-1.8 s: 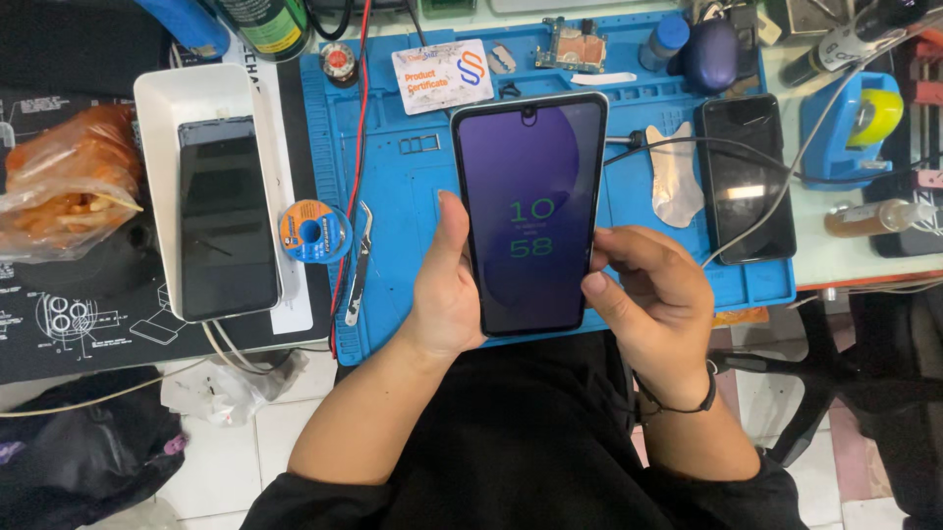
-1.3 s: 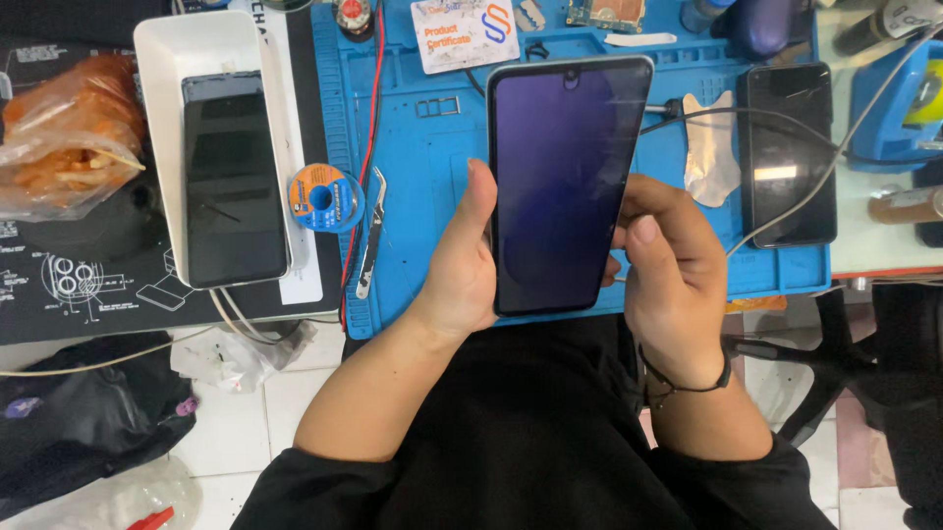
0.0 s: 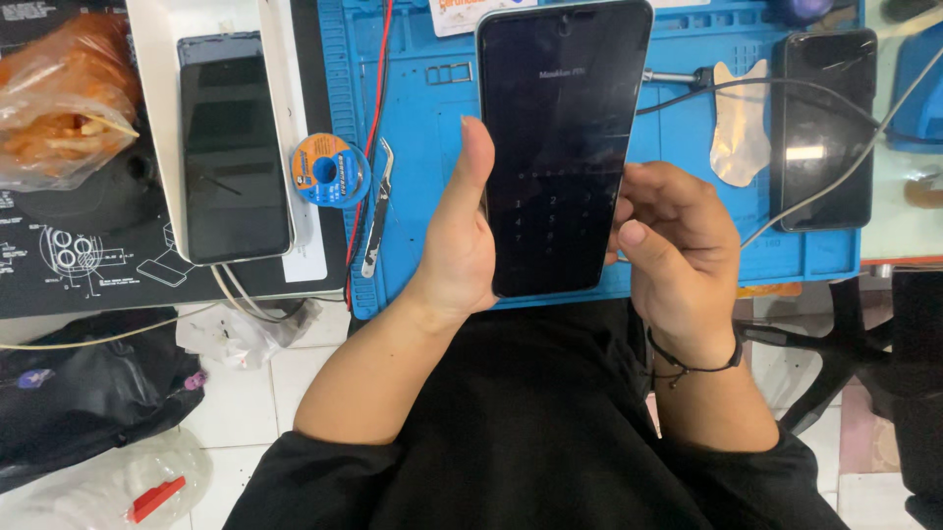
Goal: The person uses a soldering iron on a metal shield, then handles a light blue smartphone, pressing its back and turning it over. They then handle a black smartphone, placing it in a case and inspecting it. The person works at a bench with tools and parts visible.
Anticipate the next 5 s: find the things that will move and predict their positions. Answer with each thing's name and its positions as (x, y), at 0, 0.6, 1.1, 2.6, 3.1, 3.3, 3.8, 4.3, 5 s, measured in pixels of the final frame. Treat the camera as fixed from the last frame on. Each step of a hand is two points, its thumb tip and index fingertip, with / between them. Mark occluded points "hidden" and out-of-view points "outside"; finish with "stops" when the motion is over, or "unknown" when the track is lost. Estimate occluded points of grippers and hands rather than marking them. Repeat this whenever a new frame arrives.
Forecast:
light blue smartphone: (557, 150) (545, 146) (543, 148) (560, 164) (570, 178) (576, 178) (549, 157) (516, 165) (509, 150)
left hand: (458, 124)/(593, 173) (448, 119)/(583, 160) (448, 122)/(586, 168) (464, 136)/(602, 164) (470, 145)/(603, 177) (471, 145)/(605, 180) (564, 175)/(569, 145) (540, 184)/(522, 133) (561, 169)/(503, 120)
right hand: (627, 229)/(633, 180) (602, 231)/(624, 171) (596, 242)/(617, 167) (626, 209)/(639, 177) (629, 222)/(656, 165) (629, 221)/(660, 164) (589, 228)/(624, 156) (556, 250)/(595, 206) (564, 218)/(577, 179)

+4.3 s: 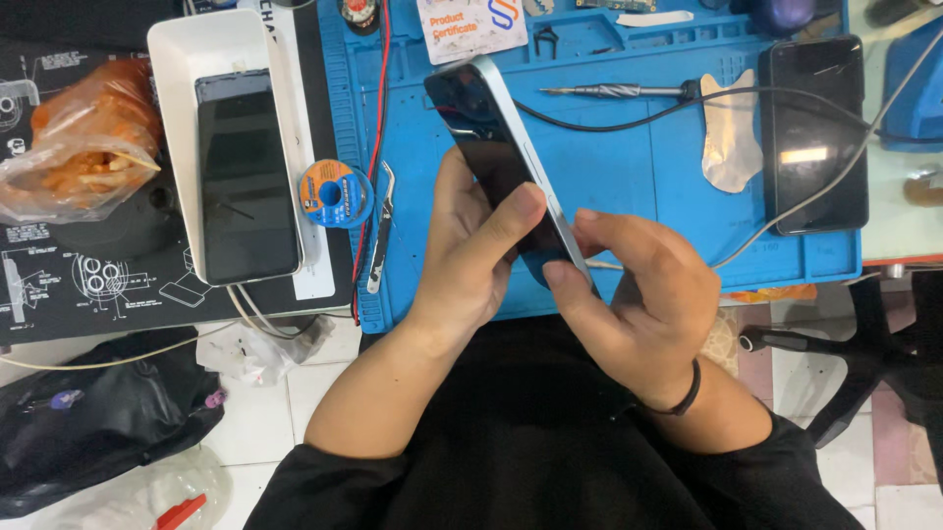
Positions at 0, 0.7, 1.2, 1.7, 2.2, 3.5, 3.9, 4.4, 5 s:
light blue smartphone: (508, 180) (503, 166) (454, 205) (474, 218) (494, 224) (398, 157) (416, 134) (409, 136) (511, 192)
left hand: (532, 197)/(515, 150) (551, 182)/(495, 138) (379, 158)/(448, 130) (404, 191)/(482, 129) (445, 227)/(523, 159) (313, 168)/(444, 115) (479, 149)/(415, 99) (508, 180)/(461, 132) (555, 232)/(549, 186)
right hand: (552, 260)/(585, 216) (561, 229)/(572, 190) (502, 301)/(527, 269) (499, 370)/(498, 247) (475, 364)/(482, 169) (509, 289)/(544, 171) (543, 246)/(563, 170) (564, 232)/(564, 219) (582, 204)/(621, 122)

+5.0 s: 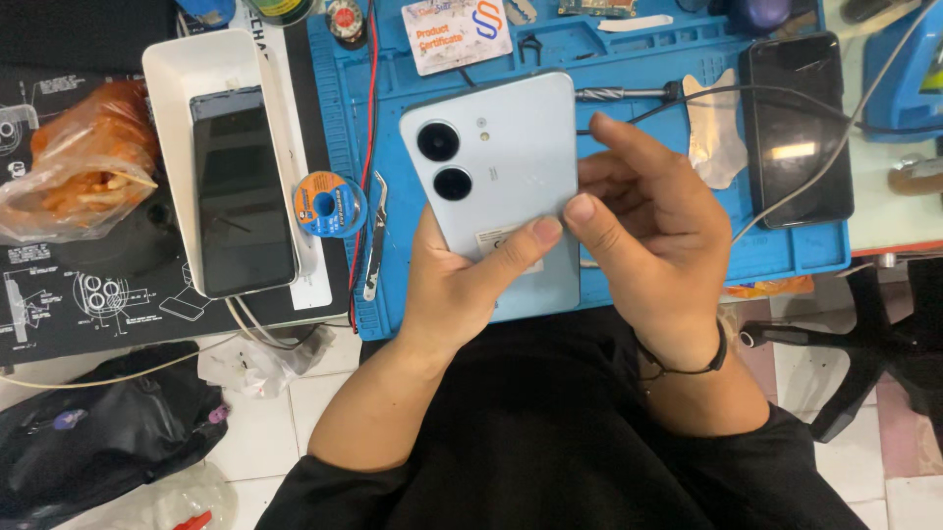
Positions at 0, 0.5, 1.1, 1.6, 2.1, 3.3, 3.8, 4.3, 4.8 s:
light blue smartphone: (501, 194) (526, 220) (580, 238) (341, 186) (310, 192) (382, 175) (434, 137) (520, 159) (542, 160)
small SIM card tray: (434, 106) (434, 106) (434, 106) (434, 106) (448, 104) (529, 246) hidden hidden hidden
left hand: (546, 232)/(538, 187) (560, 259)/(558, 204) (452, 235)/(478, 226) (400, 222)/(355, 159) (376, 226)/(323, 166) (459, 209)/(416, 151) (307, 212)/(406, 129) (495, 226)/(517, 178) (507, 229)/(522, 186)
right hand: (571, 204)/(605, 122) (612, 142)/(620, 133) (610, 313)/(628, 305) (459, 118)/(463, 98) (463, 109)/(466, 90) (555, 229)/(532, 220) (564, 183)/(568, 127) (613, 161)/(536, 127) (614, 188)/(556, 171)

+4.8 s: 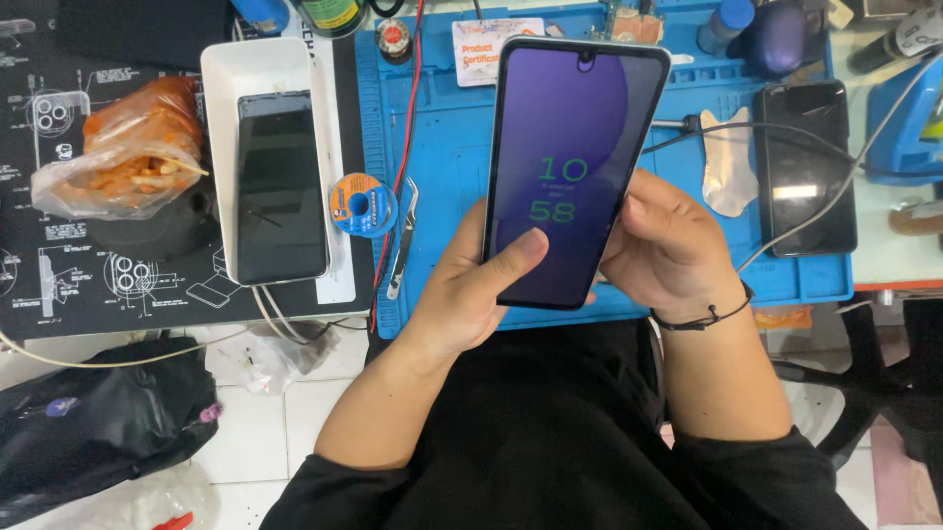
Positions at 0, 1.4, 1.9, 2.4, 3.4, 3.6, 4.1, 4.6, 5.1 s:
light blue smartphone: (570, 174) (579, 196) (555, 178) (567, 185) (520, 208) (514, 212) (508, 219) (512, 236) (515, 248)
left hand: (534, 235)/(548, 197) (542, 255)/(559, 212) (527, 229)/(547, 189) (533, 236)/(551, 213) (476, 211)/(480, 129) (497, 228)/(481, 125) (506, 237)/(483, 138) (516, 253)/(466, 134) (517, 263)/(495, 149)
right hand: (637, 204)/(581, 185) (631, 189)/(623, 144) (621, 205)/(594, 179) (653, 187)/(603, 164) (567, 253)/(579, 219) (559, 267)/(579, 234) (558, 300)/(566, 256) (527, 381)/(529, 225) (483, 321)/(517, 163)

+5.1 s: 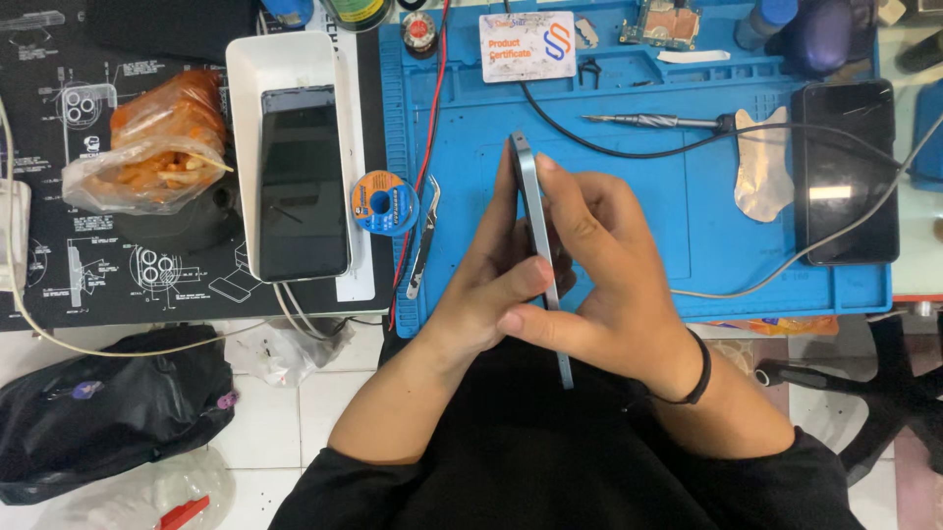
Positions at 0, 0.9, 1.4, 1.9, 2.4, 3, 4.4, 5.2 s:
light blue smartphone: (541, 253) (543, 246) (551, 241) (534, 238) (471, 189) (497, 199) (482, 169) (486, 170)
left hand: (543, 269)/(520, 148) (559, 254)/(576, 208) (565, 250)/(580, 214) (550, 226)/(553, 171) (468, 158)/(458, 118) (504, 173)/(492, 136) (406, 127)/(504, 113) (410, 136)/(505, 118)
right hand: (507, 329)/(545, 166) (572, 196)/(618, 170) (567, 203)/(618, 172) (618, 177)/(605, 128) (570, 256)/(562, 204) (577, 211)/(583, 204) (545, 289)/(569, 229) (564, 286)/(583, 233)

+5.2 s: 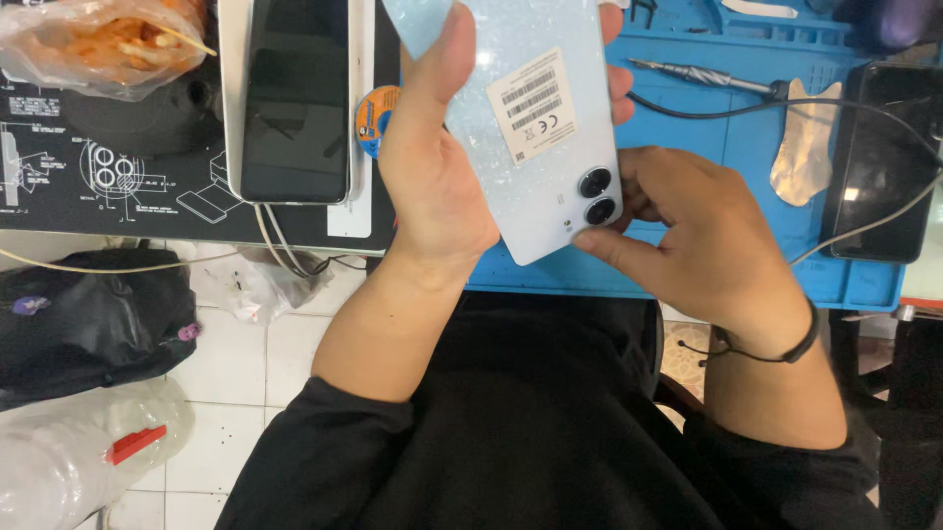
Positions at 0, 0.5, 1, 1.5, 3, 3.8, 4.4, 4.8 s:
light blue smartphone: (519, 103) (498, 118) (476, 133) (515, 152) (501, 78) (549, 137) (595, 185) (628, 218)
left hand: (445, 40)/(556, 37) (407, 39)/(500, 8) (352, 83)/outside (409, 107)/(455, 18) (550, 88)/(477, 3) (616, 177)/(570, 90) (640, 239)/(626, 152) (617, 254)/(626, 176)
right hand: (578, 247)/(607, 192) (525, 297)/(589, 138) (541, 276)/(560, 245) (529, 328)/(537, 210) (618, 204)/(616, 161) (638, 184)/(647, 172) (694, 152)/(700, 157) (732, 220)/(783, 192)

